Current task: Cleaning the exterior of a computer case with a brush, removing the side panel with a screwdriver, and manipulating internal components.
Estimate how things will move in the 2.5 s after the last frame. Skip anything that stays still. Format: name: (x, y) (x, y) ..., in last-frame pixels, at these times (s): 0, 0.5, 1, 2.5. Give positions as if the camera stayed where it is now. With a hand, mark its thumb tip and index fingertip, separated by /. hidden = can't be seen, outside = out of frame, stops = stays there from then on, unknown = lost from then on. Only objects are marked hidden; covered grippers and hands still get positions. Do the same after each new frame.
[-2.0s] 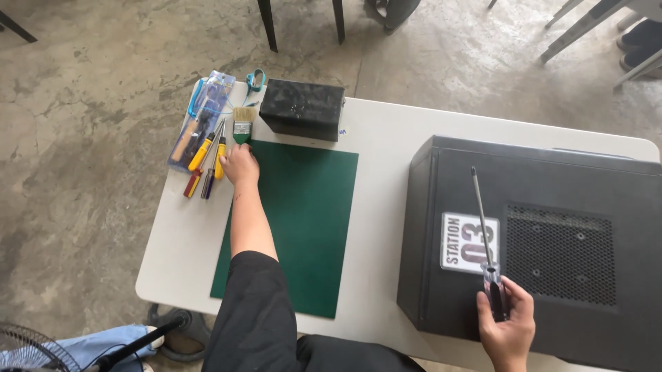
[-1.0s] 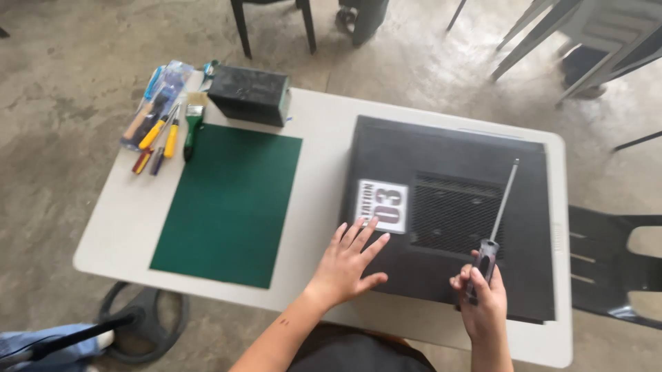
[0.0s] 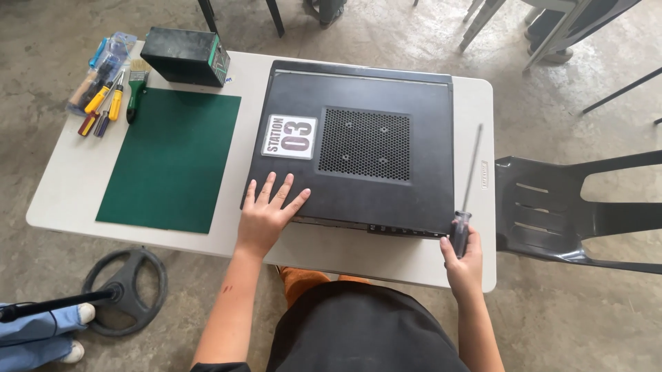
black vented computer side panel: (354, 151) (356, 143) (133, 84) (45, 170)
long screwdriver with clear and dark handle: (467, 196) (523, 205) (523, 226) hidden
left hand: (299, 209)/(309, 191) (279, 151)/(286, 152) (114, 215)/(120, 218) (30, 290)/(29, 273)
right hand: (445, 238)/(457, 225) (488, 236)/(493, 225) (493, 235)/(498, 234) (433, 236)/(443, 222)

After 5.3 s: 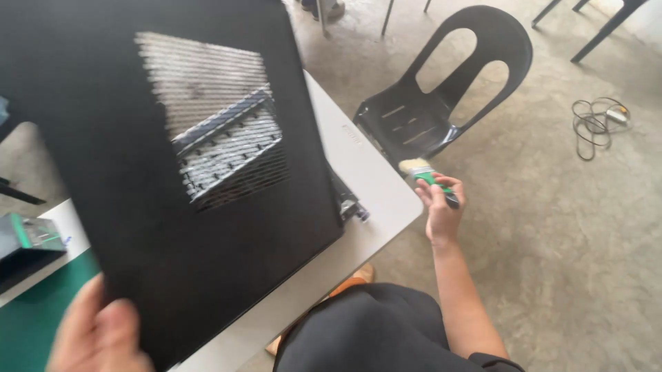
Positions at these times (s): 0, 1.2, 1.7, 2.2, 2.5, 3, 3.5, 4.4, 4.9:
black vented computer side panel: (186, 165) (391, 152) (393, 147) (388, 152) (386, 154) (387, 158) (387, 159) (380, 164) (393, 165)
green-handled paintbrush: (429, 180) (386, 130) (392, 126) (408, 203) (396, 116) (396, 104) (403, 113) (421, 183) (414, 105)
left hand: (144, 350)/(144, 316) (392, 216)/(375, 180) (394, 217)/(378, 179) (376, 211)/(364, 176) (372, 216)/(356, 172) (370, 223)/(359, 176) (376, 212)/(358, 179) (355, 213)/(340, 183) (369, 219)/(357, 184)
right hand: (434, 186)/(439, 182) (388, 139)/(384, 140) (396, 131)/(394, 134) (413, 197)/(410, 195) (402, 138)/(398, 117) (407, 127)/(402, 112) (416, 130)/(407, 117) (453, 183)/(427, 187) (445, 101)/(424, 105)

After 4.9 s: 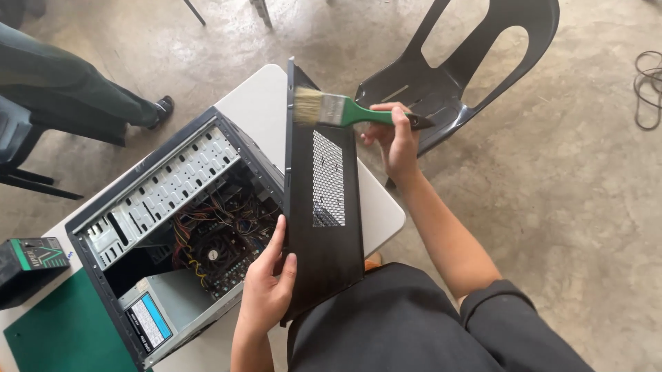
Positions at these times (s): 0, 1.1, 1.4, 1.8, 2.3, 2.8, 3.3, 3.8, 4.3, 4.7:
black vented computer side panel: (324, 193) (312, 188) (307, 186) (317, 173) (315, 171) (310, 176) (312, 177) (311, 179) (309, 182) (303, 183)
green-handled paintbrush: (360, 114) (367, 159) (372, 193) (366, 195) (378, 219) (377, 232) (379, 253) (381, 273) (372, 233) (341, 169)
left hand: (292, 258)/(281, 218) (302, 254)/(289, 213) (299, 252)/(286, 211) (307, 251)/(295, 210) (306, 251)/(293, 209) (302, 244)/(291, 207) (302, 242)/(293, 203) (300, 238)/(292, 201) (300, 245)/(290, 208) (302, 244)/(291, 205)
right hand: (395, 108)/(373, 113) (403, 149)/(381, 155) (389, 178)/(377, 186) (399, 183)/(379, 192) (419, 206)/(395, 214) (417, 220)/(391, 224) (416, 239)/(390, 244) (410, 258)/(386, 265) (379, 225)/(375, 228) (343, 171)/(344, 173)

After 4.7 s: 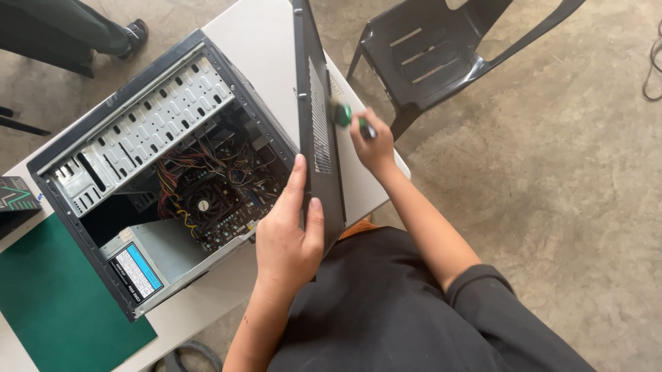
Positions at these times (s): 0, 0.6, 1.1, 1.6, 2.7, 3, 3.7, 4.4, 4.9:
black vented computer side panel: (318, 129) (323, 125) (325, 113) (317, 114) (325, 112) (325, 125) (323, 113) (328, 116) (329, 121)
green-handled paintbrush: (350, 118) (353, 87) (348, 98) (356, 37) (370, 192) (380, 96) (389, 227) (379, 165) (381, 141)
left hand: (312, 200)/(302, 155) (317, 198)/(309, 154) (323, 199)/(312, 157) (308, 201)/(294, 155) (310, 188)/(299, 144) (299, 189)/(294, 148) (300, 180)/(292, 142) (306, 181)/(302, 142) (310, 182)/(305, 142)
right hand: (352, 119)/(352, 122) (351, 90)/(354, 92) (341, 87)/(353, 99) (369, 69)/(365, 56) (405, 181)/(388, 184) (418, 103)/(400, 102) (414, 219)/(398, 224) (402, 155)/(390, 159) (408, 132)/(393, 136)

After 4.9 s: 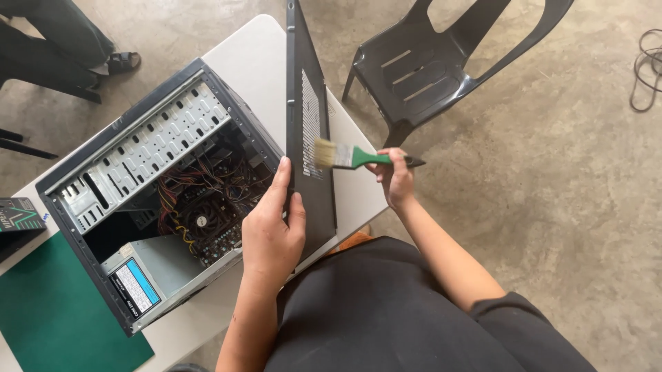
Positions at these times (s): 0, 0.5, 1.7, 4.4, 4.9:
black vented computer side panel: (308, 139) (308, 138) (306, 133) (404, 62) (400, 78)
green-handled paintbrush: (366, 157) (360, 136) (352, 73) hidden hidden
left hand: (293, 196)/(287, 159) (294, 194)/(286, 157) (295, 194)/(284, 154) (391, 97)/(382, 93) (385, 114)/(375, 111)
right hand: (392, 148)/(377, 152) (392, 126)/(375, 131) (383, 69)/(372, 72) unknown

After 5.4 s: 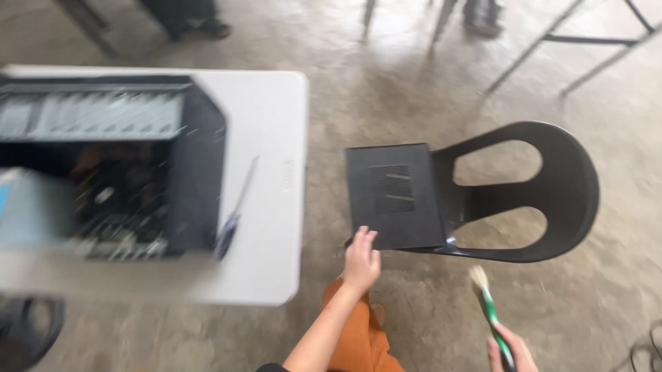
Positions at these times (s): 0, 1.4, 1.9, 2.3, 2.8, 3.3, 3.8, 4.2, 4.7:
green-handled paintbrush: (491, 315) outside (2, 259) (2, 259) (2, 259) (2, 259) (2, 259) (2, 259) hidden
left hand: (373, 253)/(373, 235) (4, 243)/outside outside outside outside (112, 183)/(104, 168) (179, 184)/(176, 174) (145, 185)/(147, 169) outside
right hand: (480, 335)/(481, 317) (149, 269)/(131, 243) (141, 271)/(132, 248) (124, 270)/(125, 252) (126, 269)/(125, 254) (122, 279)/(120, 247) (127, 280)/(119, 245) (124, 280)/(116, 244) (130, 270)/(122, 244)

